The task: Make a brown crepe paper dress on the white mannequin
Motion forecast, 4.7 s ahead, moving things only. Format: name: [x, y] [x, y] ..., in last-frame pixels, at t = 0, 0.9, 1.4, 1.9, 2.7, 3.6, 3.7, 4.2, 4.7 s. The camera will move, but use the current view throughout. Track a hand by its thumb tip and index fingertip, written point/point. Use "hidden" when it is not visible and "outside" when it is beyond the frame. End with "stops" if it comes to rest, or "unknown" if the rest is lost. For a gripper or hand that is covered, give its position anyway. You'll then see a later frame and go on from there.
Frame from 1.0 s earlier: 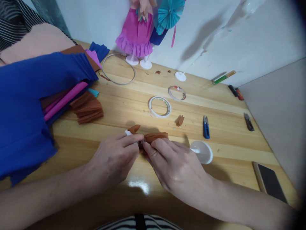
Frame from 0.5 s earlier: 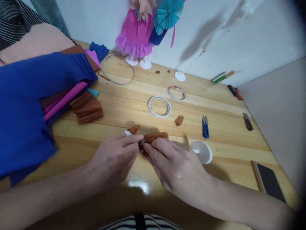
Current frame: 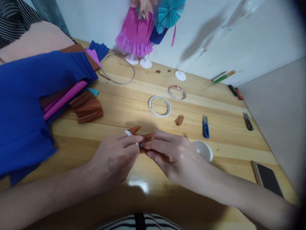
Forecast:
white mannequin in brown crepe paper dress: [149, 141] [155, 141] [155, 142] [155, 144] [151, 145] [148, 145] [148, 145] [149, 142] [153, 150]
left hand: [137, 150]/[138, 158] [138, 147]/[138, 156] [137, 146]/[137, 156] [137, 145]/[137, 153] [136, 144]/[137, 153] [137, 146]/[139, 149] [136, 146]/[139, 149] [137, 146]/[138, 151] [134, 143]/[142, 153]
right hand: [150, 149]/[143, 152] [152, 154]/[145, 154] [152, 159]/[148, 160] [152, 163]/[148, 162] [146, 145]/[145, 147] [147, 142]/[146, 144] [147, 141]/[146, 144] [148, 140]/[148, 142] [148, 138]/[145, 140]

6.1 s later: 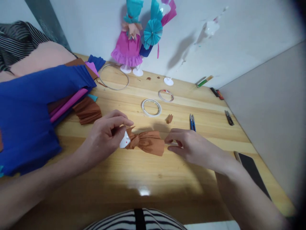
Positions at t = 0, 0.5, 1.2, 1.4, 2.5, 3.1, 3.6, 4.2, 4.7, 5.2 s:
white mannequin in brown crepe paper dress: [150, 142] [147, 137] [149, 112] [145, 111] [149, 111] [148, 113] [150, 116] [146, 124] [145, 115] [150, 114]
left hand: [126, 126]/[135, 126] [120, 120]/[127, 117] [125, 119]/[123, 109] [118, 74]/[111, 95] [149, 83]/[155, 80] unknown
right hand: [172, 143]/[167, 146] [164, 142]/[161, 144] [146, 140]/[141, 138] [139, 135]/[137, 134] [142, 133]/[143, 132] [145, 135]/[145, 134] [141, 139]/[143, 138] [144, 147]/[157, 155] [143, 141]/[150, 143] [140, 132]/[148, 135]

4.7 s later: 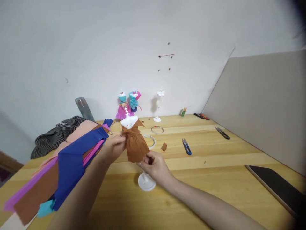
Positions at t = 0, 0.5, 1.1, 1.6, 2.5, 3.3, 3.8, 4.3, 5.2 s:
white mannequin in brown crepe paper dress: [136, 145] [138, 144] [139, 148] [144, 152] [142, 157] stops
right hand: [138, 161]/[143, 163] [139, 159]/[144, 160] [157, 149]/[162, 155] [150, 146]/[151, 152] [150, 155]/[151, 159] [149, 154]/[155, 162] [148, 153]/[159, 157] [147, 150]/[160, 155] [155, 146]/[169, 152]

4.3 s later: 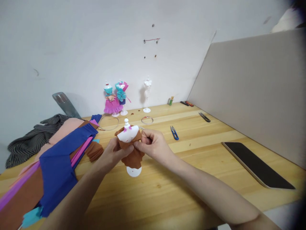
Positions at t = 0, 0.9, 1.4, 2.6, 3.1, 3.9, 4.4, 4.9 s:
white mannequin in brown crepe paper dress: [131, 149] [130, 150] [129, 152] [129, 153] [131, 159] [133, 152] [133, 150] [135, 153]
left hand: [135, 145]/[138, 135] [135, 146]/[135, 132] [115, 137]/[124, 125] [121, 142]/[122, 123] [125, 149]/[125, 141] [121, 151]/[125, 149] [122, 150]/[126, 148] [124, 154]/[128, 152]
right hand: [135, 142]/[148, 146] [142, 137]/[156, 142] [144, 127]/[144, 134] [144, 134]/[140, 130] [141, 138]/[142, 139] [145, 147]/[141, 139] [141, 146]/[138, 139] [143, 141]/[140, 137]

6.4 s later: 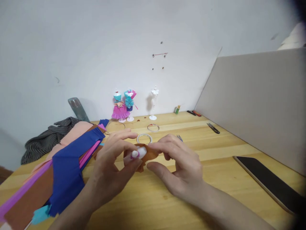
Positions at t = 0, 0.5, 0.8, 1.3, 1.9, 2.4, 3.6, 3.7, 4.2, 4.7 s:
white mannequin in brown crepe paper dress: [142, 156] [139, 159] [140, 151] [133, 154] [131, 156] [128, 157] [129, 156] [128, 157] [119, 157] [107, 160]
left hand: [136, 156]/[138, 154] [147, 164]/[146, 154] [136, 148]/[135, 131] [121, 140]/[127, 130] [125, 147]/[134, 134] [124, 148]/[134, 137] [122, 145]/[133, 136] [117, 141]/[129, 133] [119, 149]/[124, 138] [102, 137]/[101, 132]
right hand: [149, 161]/[146, 152] [143, 154]/[143, 159] [151, 139]/[150, 142] [145, 138]/[143, 131] [144, 140]/[141, 137] [143, 140]/[139, 131] [144, 138]/[140, 133] [144, 138]/[139, 133] [138, 143]/[121, 134] [123, 150]/[107, 132]

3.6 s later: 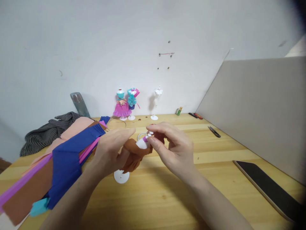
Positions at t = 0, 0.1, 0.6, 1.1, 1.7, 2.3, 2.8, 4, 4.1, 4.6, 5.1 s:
white mannequin in brown crepe paper dress: [133, 154] [133, 154] [126, 154] [111, 156] [114, 156] [115, 154] [117, 154] stops
left hand: [126, 142]/[137, 133] [121, 138]/[133, 130] [125, 146]/[131, 135] [107, 132]/[106, 127] [107, 126]/[107, 123] [108, 127]/[108, 125] [111, 129]/[111, 127] [111, 130]/[111, 127] [111, 129]/[111, 126] [112, 130]/[112, 127] [113, 130]/[112, 128]
right hand: [150, 137]/[146, 131] [149, 137]/[146, 131] [145, 141]/[129, 131] [128, 147]/[115, 128] [118, 149]/[114, 125] [130, 142]/[121, 133] [133, 140]/[125, 136] [133, 139]/[124, 136] [134, 138]/[124, 136] [134, 136]/[126, 138] [132, 139]/[122, 134]

